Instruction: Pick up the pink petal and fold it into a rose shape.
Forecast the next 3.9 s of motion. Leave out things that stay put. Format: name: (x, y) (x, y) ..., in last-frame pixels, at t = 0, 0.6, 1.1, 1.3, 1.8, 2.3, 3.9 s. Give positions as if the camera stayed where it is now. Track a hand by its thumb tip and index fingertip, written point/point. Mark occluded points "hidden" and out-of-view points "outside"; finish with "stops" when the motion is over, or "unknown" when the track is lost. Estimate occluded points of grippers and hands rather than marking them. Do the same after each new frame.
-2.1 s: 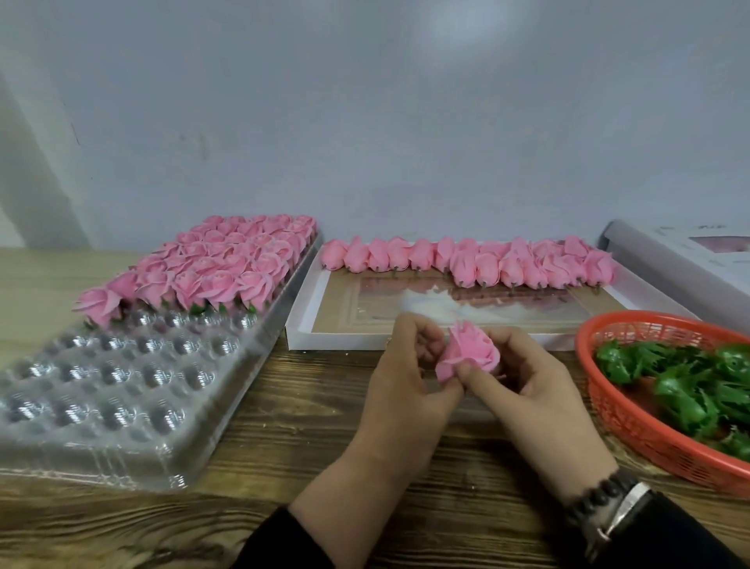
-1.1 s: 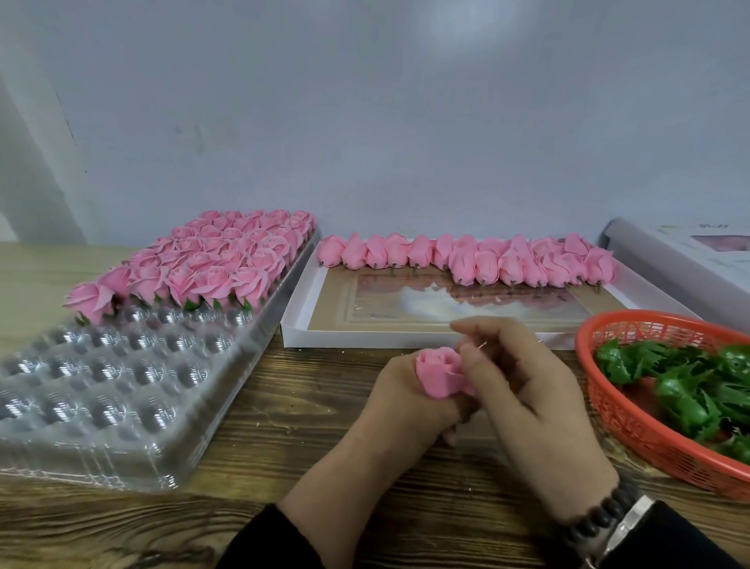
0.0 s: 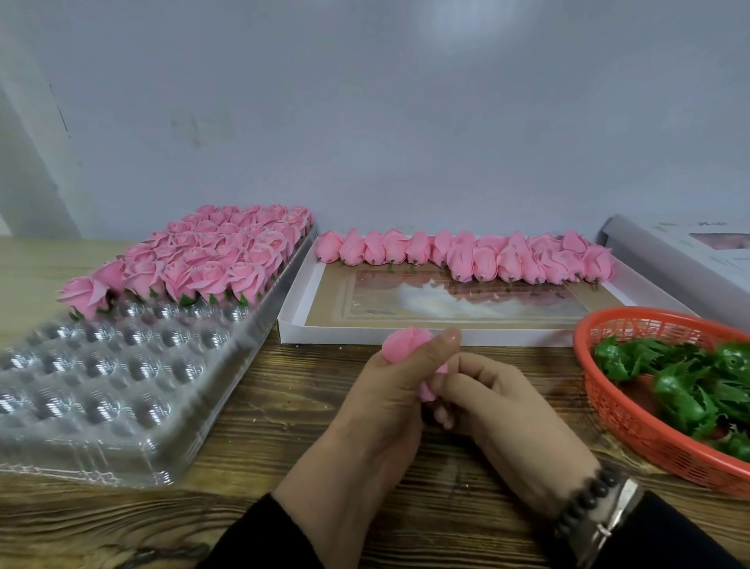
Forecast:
pink artificial rose: (412, 355) (410, 356) (433, 363) (445, 372) (442, 378) (392, 343) (445, 383)
left hand: (469, 333)/(460, 345) (458, 336)/(461, 358) (467, 370)/(431, 279) (481, 385)/(439, 283) (471, 385)/(471, 378) (442, 324)/(444, 333) (467, 414)/(432, 285)
right hand: (408, 378)/(420, 390) (423, 378)/(416, 388) (424, 391)/(416, 339) (429, 384)/(429, 369) (425, 388)/(426, 387) (415, 397)/(430, 360) (426, 405)/(423, 370)

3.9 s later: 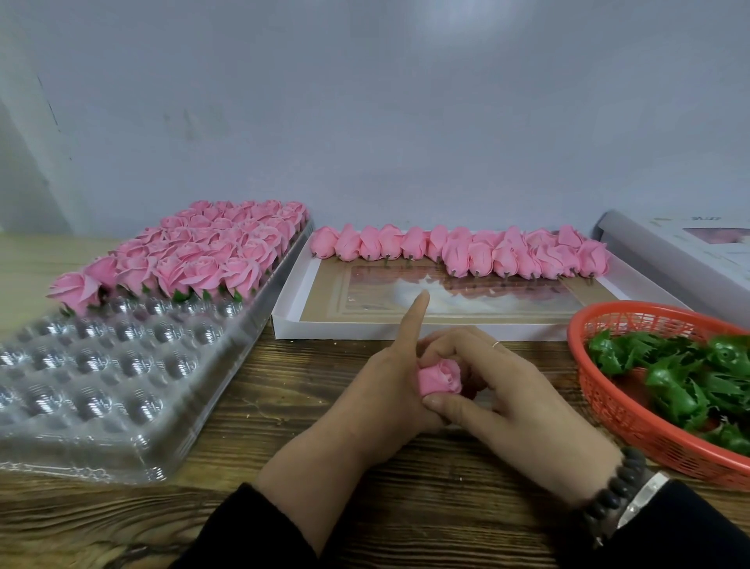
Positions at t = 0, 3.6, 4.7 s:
pink artificial rose: (439, 378) (445, 372) (429, 353)
green plastic calyx: hidden (693, 321) (394, 351)
left hand: (462, 409)/(426, 279) (707, 326)/(700, 273) (395, 355)/(421, 333)
right hand: (420, 400)/(417, 365) (444, 363)/(457, 359) (424, 357)/(441, 362)

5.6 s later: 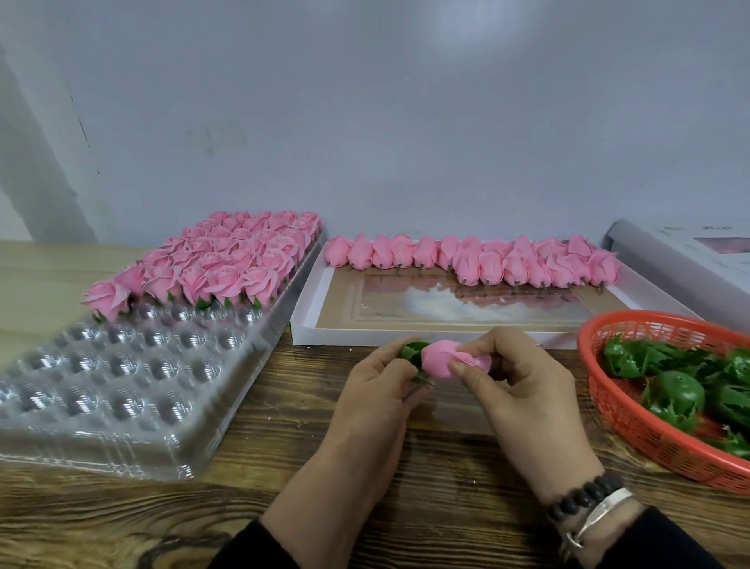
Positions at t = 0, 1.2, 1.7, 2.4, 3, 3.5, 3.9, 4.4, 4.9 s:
pink artificial rose: (450, 359) (452, 359) (431, 387) (391, 354) (383, 357) (392, 349) (428, 371) (445, 376) (433, 381)
green plastic calyx: (412, 357) (422, 366) (423, 372) (424, 380) (415, 379) (417, 392) hidden hidden hidden
left hand: (414, 370)/(437, 344) (448, 400)/(448, 345) (447, 388)/(459, 388) (431, 326)/(457, 335) (413, 322)/(435, 355) (452, 340)/(457, 352) (454, 387)/(450, 346) (474, 406)/(431, 291) (456, 396)/(457, 380)
right hand: (446, 365)/(459, 368) (447, 365)/(462, 369) (408, 390)/(408, 391) (407, 398)/(421, 364) (397, 404)/(423, 365) (404, 393)/(407, 373) (412, 398)/(403, 340) (444, 364)/(438, 358) (421, 375)/(416, 385)

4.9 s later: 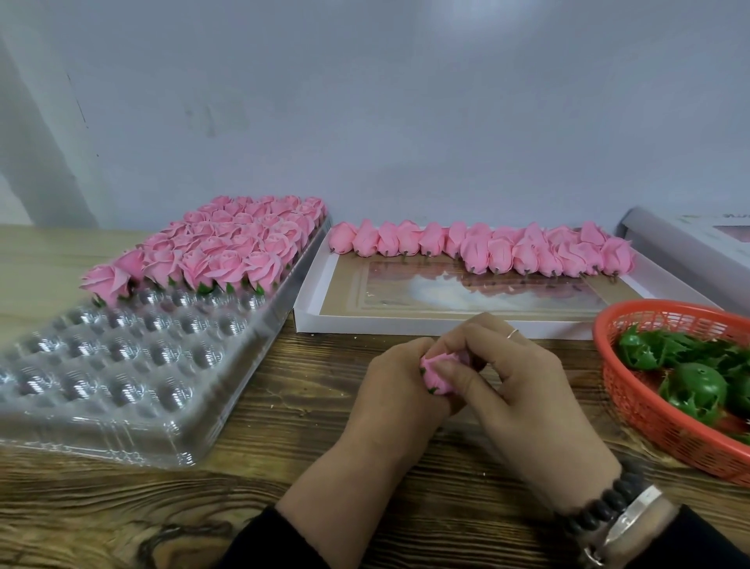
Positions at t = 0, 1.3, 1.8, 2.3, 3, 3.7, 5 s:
pink artificial rose: (442, 371) (467, 375) (441, 358) (454, 376) (482, 376) (454, 370) (483, 372)
left hand: (465, 386)/(466, 370) (487, 387)/(496, 389) (469, 369)/(483, 376) (459, 411)/(466, 415) (483, 380)/(504, 358) (498, 360)/(494, 378) (470, 369)/(496, 361)
right hand: (430, 364)/(425, 374) (405, 383)/(403, 348) (409, 381)/(404, 324) (420, 380)/(423, 384) (433, 356)/(411, 352) (458, 331)/(425, 317) (439, 343)/(410, 347)

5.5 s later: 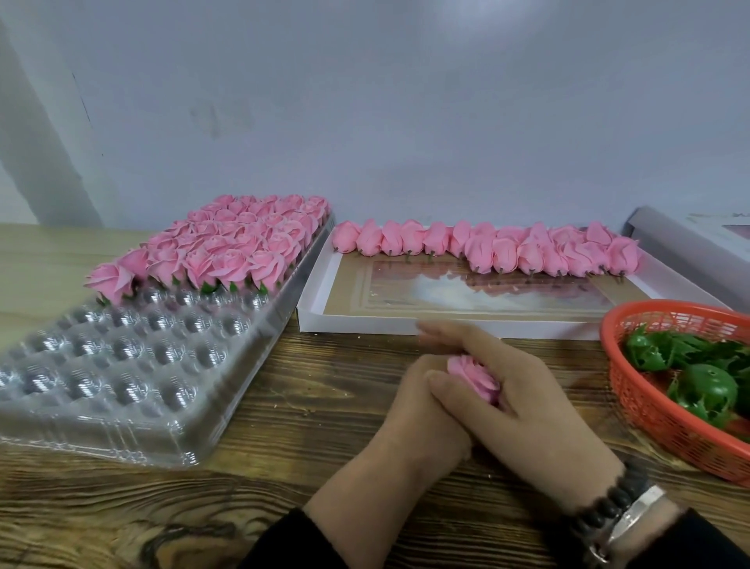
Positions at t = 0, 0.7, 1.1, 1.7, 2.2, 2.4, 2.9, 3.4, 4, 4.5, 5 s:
pink artificial rose: (473, 377) (467, 390) (472, 371) (475, 370) (477, 369) (469, 381) hidden hidden hidden (472, 365) (443, 356)
left hand: (493, 383)/(507, 403) (495, 382)/(515, 371) (512, 392)/(507, 404) (485, 376)/(499, 350) (490, 368)/(511, 382) (490, 359)/(495, 389) (507, 397)/(520, 398) (487, 372)/(504, 358) (469, 367)/(502, 368) (469, 370)/(500, 360) (467, 360)/(473, 351)
right hand: (426, 375)/(404, 327) (452, 353)/(414, 352) (493, 313)/(443, 303) (445, 360)/(398, 354) (439, 363)/(411, 321) (461, 335)/(428, 326) (444, 357)/(404, 366) (451, 353)/(407, 321) (442, 351)/(399, 323) (432, 364)/(412, 324) (430, 371)/(413, 326)

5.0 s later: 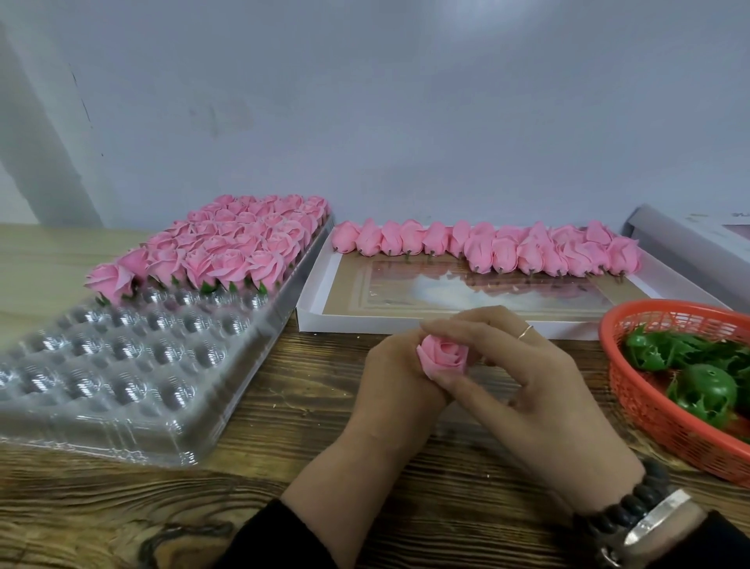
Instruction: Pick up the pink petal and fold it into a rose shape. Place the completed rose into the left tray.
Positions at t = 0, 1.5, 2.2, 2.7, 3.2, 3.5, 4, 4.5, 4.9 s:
pink artificial rose: (442, 355) (475, 357) (480, 356) (480, 356) (474, 351) (448, 331) (132, 223) (146, 272) (148, 278)
left hand: (466, 360)/(471, 351) (469, 364)/(467, 343) (475, 364)/(489, 329) (465, 373)/(486, 343) (466, 371)/(480, 336) (462, 341)/(460, 319) (172, 240)/(146, 212) (164, 292)/(139, 271) (167, 302)/(141, 288)
right hand: (428, 370)/(411, 326) (451, 372)/(457, 343) (450, 366)/(471, 323) (453, 367)/(468, 313) (447, 362)/(465, 312) (515, 317)/(497, 302) (474, 342)/(476, 316) (468, 352)/(468, 325) (464, 357)/(465, 328)

